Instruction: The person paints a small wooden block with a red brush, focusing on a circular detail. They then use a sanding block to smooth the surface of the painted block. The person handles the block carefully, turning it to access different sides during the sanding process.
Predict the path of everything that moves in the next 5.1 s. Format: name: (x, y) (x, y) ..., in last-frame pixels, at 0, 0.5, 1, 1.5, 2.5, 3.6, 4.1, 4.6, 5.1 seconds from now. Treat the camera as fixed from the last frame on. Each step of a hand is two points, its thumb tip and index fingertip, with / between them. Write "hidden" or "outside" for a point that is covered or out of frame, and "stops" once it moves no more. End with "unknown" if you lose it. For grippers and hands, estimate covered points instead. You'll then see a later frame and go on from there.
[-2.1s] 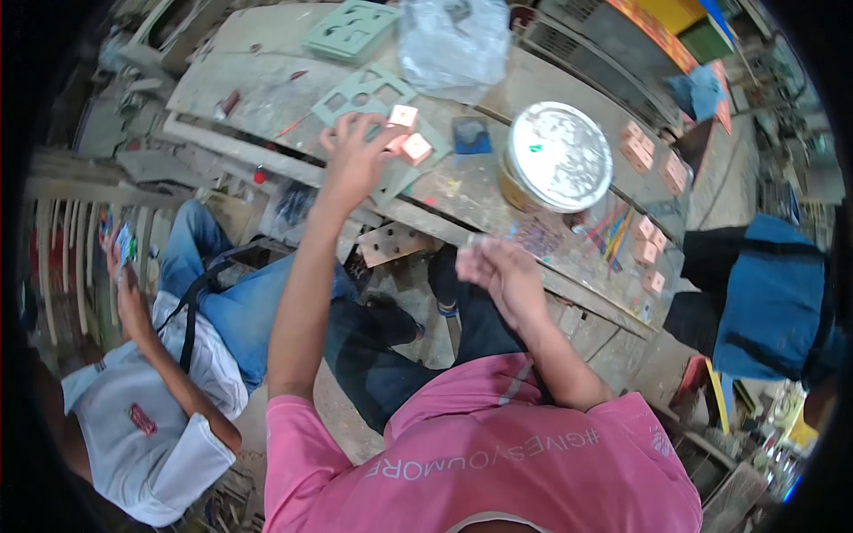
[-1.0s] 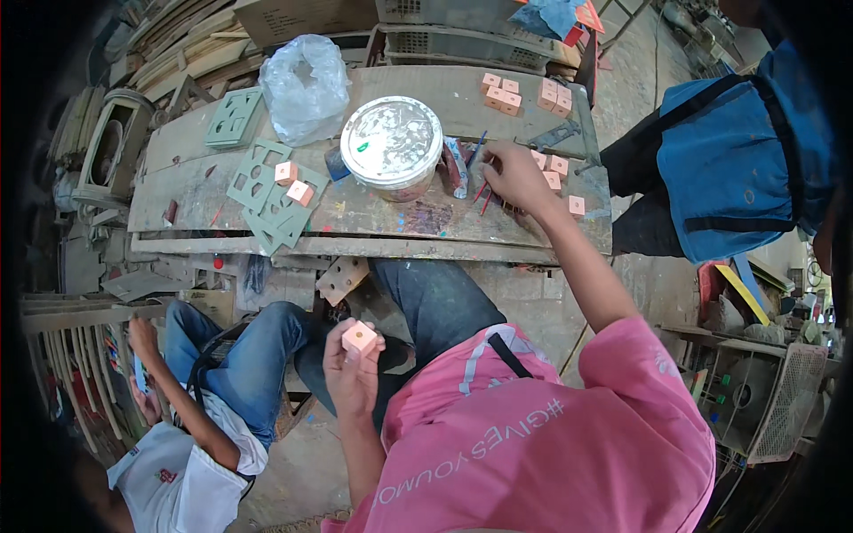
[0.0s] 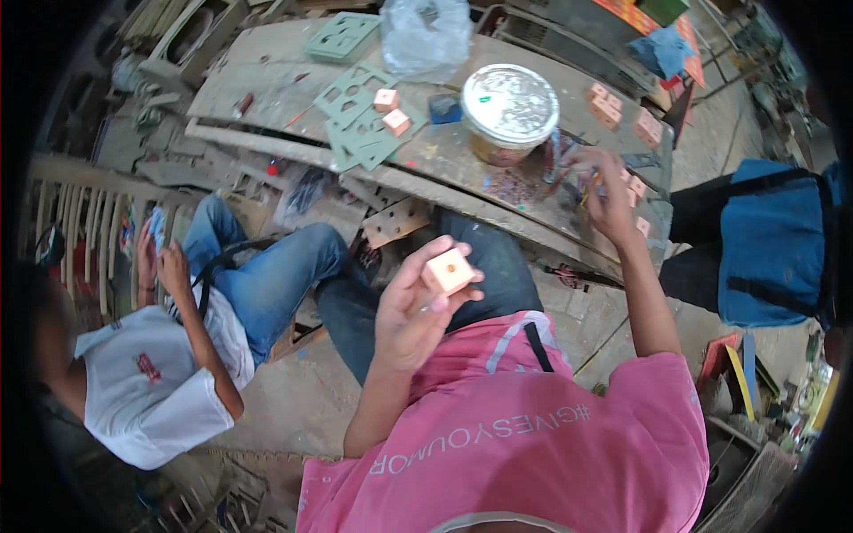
small peach wooden block with round holes: (448, 272) (461, 286) (450, 291) (459, 317) (468, 332) (462, 312) (456, 295) (450, 288) (440, 291)
thin red paintbrush: (545, 259) (525, 324) (574, 287) (571, 318) (579, 306) (580, 305) (572, 280) (563, 269) (558, 294)
left hand: (443, 298)/(443, 240) (452, 314)/(454, 250) (461, 323)/(449, 262) (475, 339)/(460, 280) (477, 324)/(471, 294) (481, 319)/(459, 276) (476, 316)/(456, 272) (468, 310)/(448, 264) (464, 305)/(444, 262)
right hand: (588, 173)/(585, 164) (527, 289)/(513, 278) (555, 294)/(524, 281) (519, 325)/(531, 306) (520, 326)/(548, 307) (510, 310)/(535, 300) (501, 296)/(526, 285) (491, 291)/(519, 282) (489, 289)/(522, 279)

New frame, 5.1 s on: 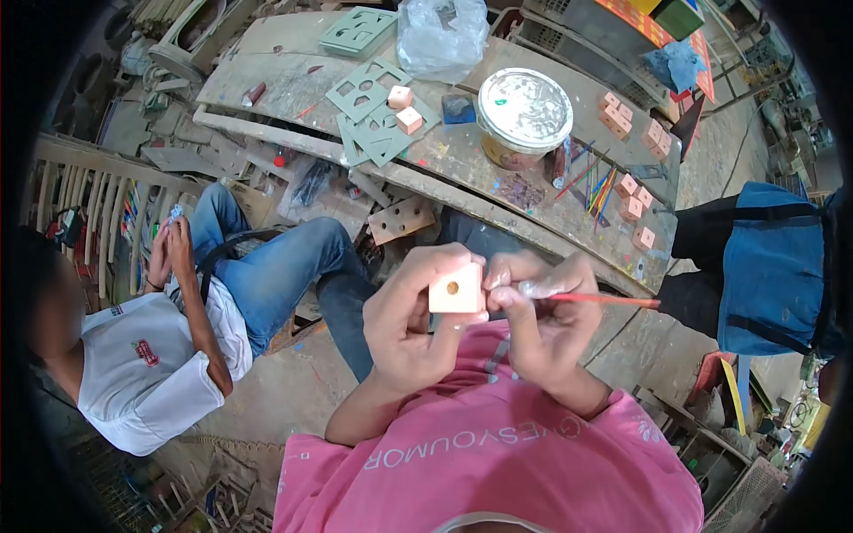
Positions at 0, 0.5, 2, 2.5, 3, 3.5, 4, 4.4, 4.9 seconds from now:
small peach wooden block with round holes: (456, 288) (464, 301) (463, 316) (477, 308) (471, 316) stops
thin red paintbrush: (573, 297) (596, 299) (598, 311) (604, 307) (597, 302) (603, 318) (603, 320) (600, 322) (600, 329)
left hand: (479, 304)/(462, 259) (479, 320)/(458, 267) (476, 337)/(463, 268) (479, 333)/(471, 262) (482, 335)/(477, 273) (483, 333)/(478, 270) (482, 334)/(475, 270) (487, 349)/(471, 273) (485, 342)/(473, 273)
right hand: (505, 288)/(539, 280) (525, 311)/(568, 290) (530, 318)/(569, 301) (537, 318)/(575, 294) (527, 319)/(565, 296) (527, 327)/(563, 303) (529, 328)/(567, 304) (525, 328)/(562, 306) (526, 326)/(559, 307)

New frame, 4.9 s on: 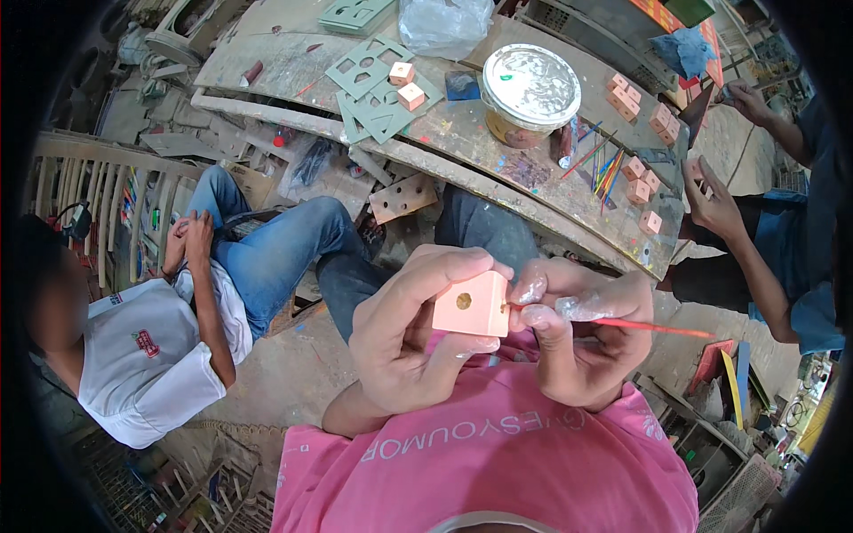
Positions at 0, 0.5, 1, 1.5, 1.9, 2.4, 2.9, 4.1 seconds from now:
small peach wooden block with round holes: (472, 304) (471, 312) (471, 309) (468, 316) (466, 315) (483, 314) (483, 323) (485, 344)
thin red paintbrush: (610, 321) (608, 309) (601, 293) (607, 303) (594, 290) (657, 255) (623, 193) (604, 390)
left hand: (487, 332)/(475, 258) (480, 323)/(474, 273) (477, 320)/(475, 264) (473, 321)/(468, 277) (476, 328)/(462, 265) (468, 330)/(482, 264) (437, 311)/(496, 285) (498, 359)/(487, 352)
right hand: (532, 316)/(567, 296) (527, 314)/(557, 305) (540, 307)/(574, 290) (528, 314)/(557, 307) (537, 310)/(572, 284) (610, 273)/(609, 249) (608, 232)/(577, 233) (533, 365)/(557, 370)

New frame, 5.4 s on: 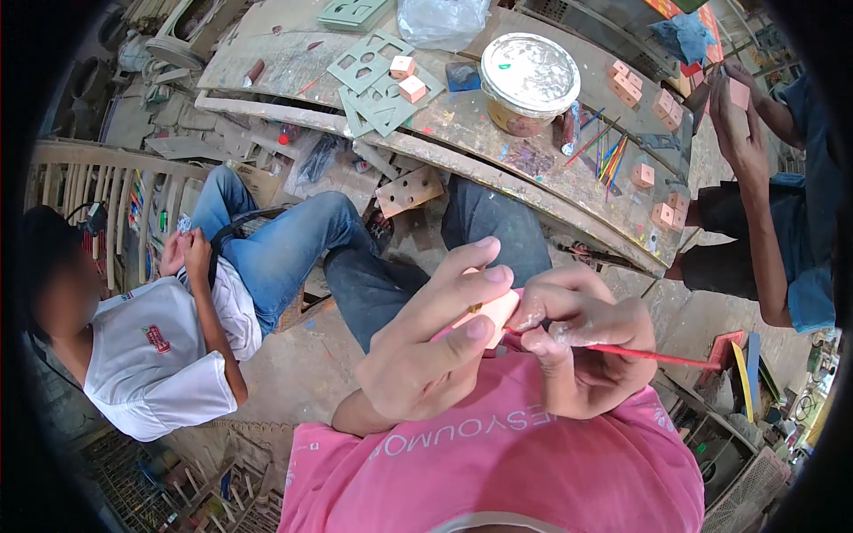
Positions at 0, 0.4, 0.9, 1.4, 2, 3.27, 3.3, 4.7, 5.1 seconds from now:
small peach wooden block with round holes: (490, 316) (490, 308) (497, 308) (479, 309) (473, 294) (463, 314) (465, 315) stops
thin red paintbrush: (613, 350) (608, 342) (616, 371) (632, 258) (653, 284) (601, 342) (604, 337) (596, 314) (598, 316)
left hand: (490, 319)/(496, 314) (485, 311)/(489, 301) (487, 316)/(494, 302) (490, 329)/(458, 272) (465, 335)/(459, 233) (504, 342)/(469, 273) (505, 340)/(469, 275) (505, 339)/(469, 274) (503, 347)/(468, 276)
right hand: (536, 328)/(552, 322) (539, 326)/(554, 316) (534, 333)/(557, 332) (612, 266)/(614, 242) (658, 289)/(591, 289) (523, 314)/(530, 309) (524, 315)/(534, 307) (529, 322)/(551, 313) (534, 326)/(558, 313)

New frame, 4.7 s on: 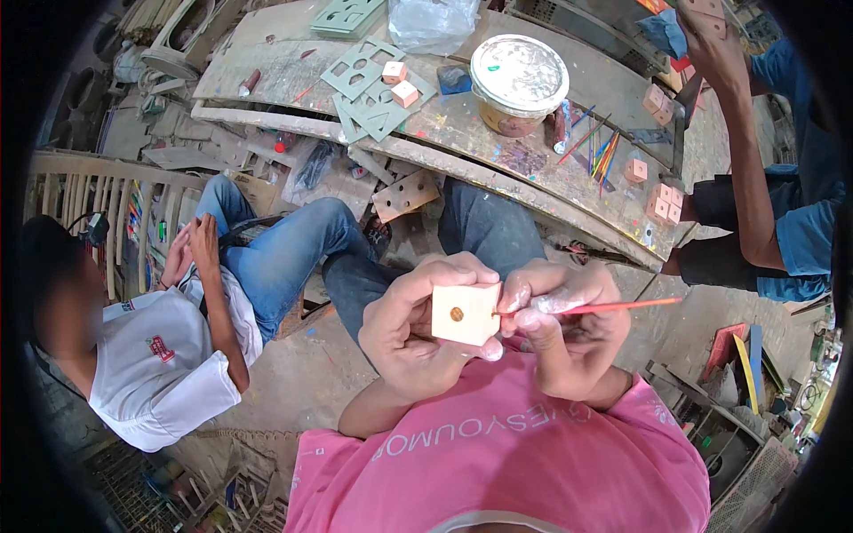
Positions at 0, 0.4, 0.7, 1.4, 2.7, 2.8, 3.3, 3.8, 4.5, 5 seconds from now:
small peach wooden block with round holes: (465, 313) (466, 315) (467, 318) (473, 296) (474, 308) (479, 304) (471, 298) (464, 302) (460, 300) (453, 307)
thin red paintbrush: (590, 308) (593, 309) (603, 316) (605, 318) (601, 325) (605, 302) (591, 321) (580, 332) (585, 337) (579, 340)
left hand: (502, 336)/(464, 272) (500, 343)/(463, 275) (503, 331)/(469, 275) (496, 326)/(476, 257) (465, 283)/(496, 280) (466, 278)/(496, 282) (458, 267)/(489, 273) (455, 273)/(483, 276) (453, 276)/(481, 275) (447, 282)/(471, 273)
right hand: (525, 318)/(546, 309) (529, 322)/(553, 308) (529, 322)/(547, 311) (531, 311)/(549, 305) (531, 318)/(526, 312) (530, 310)/(526, 302) (520, 309)/(522, 303) (511, 315)/(512, 311) stops

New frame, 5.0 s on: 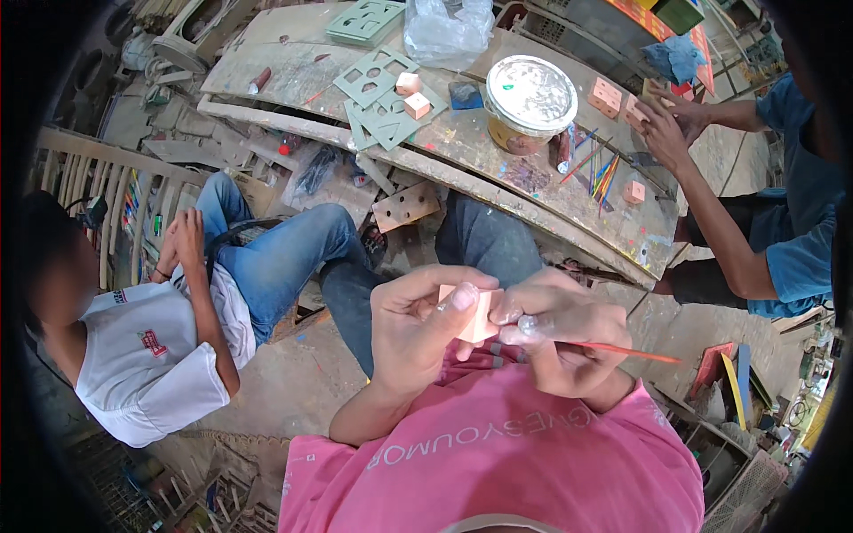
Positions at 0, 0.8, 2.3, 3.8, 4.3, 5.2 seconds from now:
small peach wooden block with round holes: (471, 313) (474, 296) (498, 304) (519, 268) (523, 285) (511, 275)
thin red paintbrush: (590, 345) (643, 337) (627, 253) (644, 296) (627, 304) (623, 275)
left hand: (467, 289)/(488, 281) (432, 269)/(486, 264) (512, 336)/(500, 274) (533, 297)/(509, 235) (524, 309)/(521, 246) (511, 289)/(512, 248)
right hand: (521, 320)/(526, 314) (585, 326)/(603, 318) (552, 250)/(571, 234) (618, 288)/(606, 278) (570, 303)/(589, 290) (570, 277)/(576, 267)

